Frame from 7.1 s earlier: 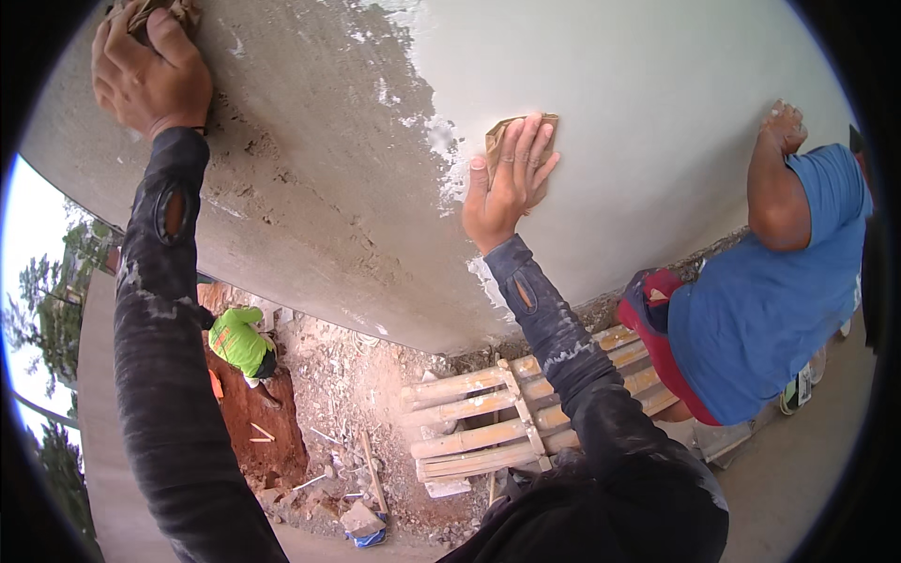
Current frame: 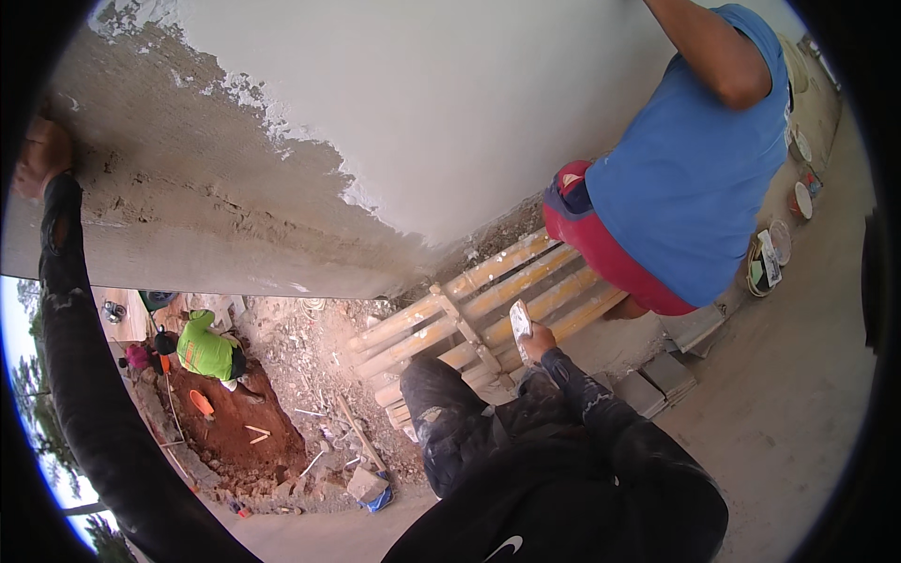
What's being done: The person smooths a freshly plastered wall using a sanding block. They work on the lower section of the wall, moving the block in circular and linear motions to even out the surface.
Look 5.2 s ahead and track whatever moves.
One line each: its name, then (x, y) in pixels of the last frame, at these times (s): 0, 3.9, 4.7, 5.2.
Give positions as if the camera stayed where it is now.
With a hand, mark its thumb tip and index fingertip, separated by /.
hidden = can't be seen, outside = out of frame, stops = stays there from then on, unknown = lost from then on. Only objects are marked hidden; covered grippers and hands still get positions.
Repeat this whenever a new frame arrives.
folded sandpaper block: (521, 324) (388, 140) (343, 103) (325, 120)
right hand: (521, 338)/(523, 325) (362, 156)/(397, 133) (324, 148)/(339, 106) (315, 158)/(323, 116)

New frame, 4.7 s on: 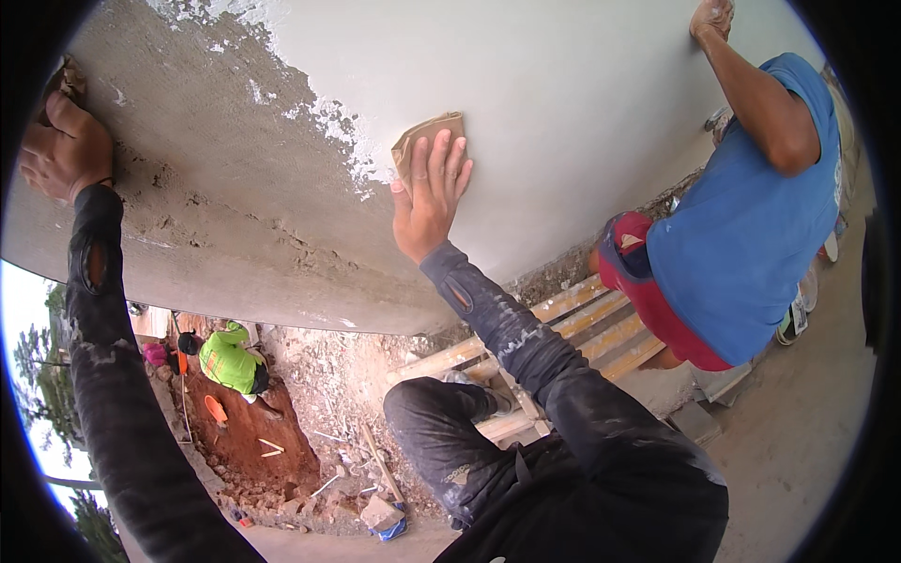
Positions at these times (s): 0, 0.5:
folded sandpaper block: (428, 144) (408, 160)
right hand: (402, 189)/(424, 147) (393, 199)/(407, 155)

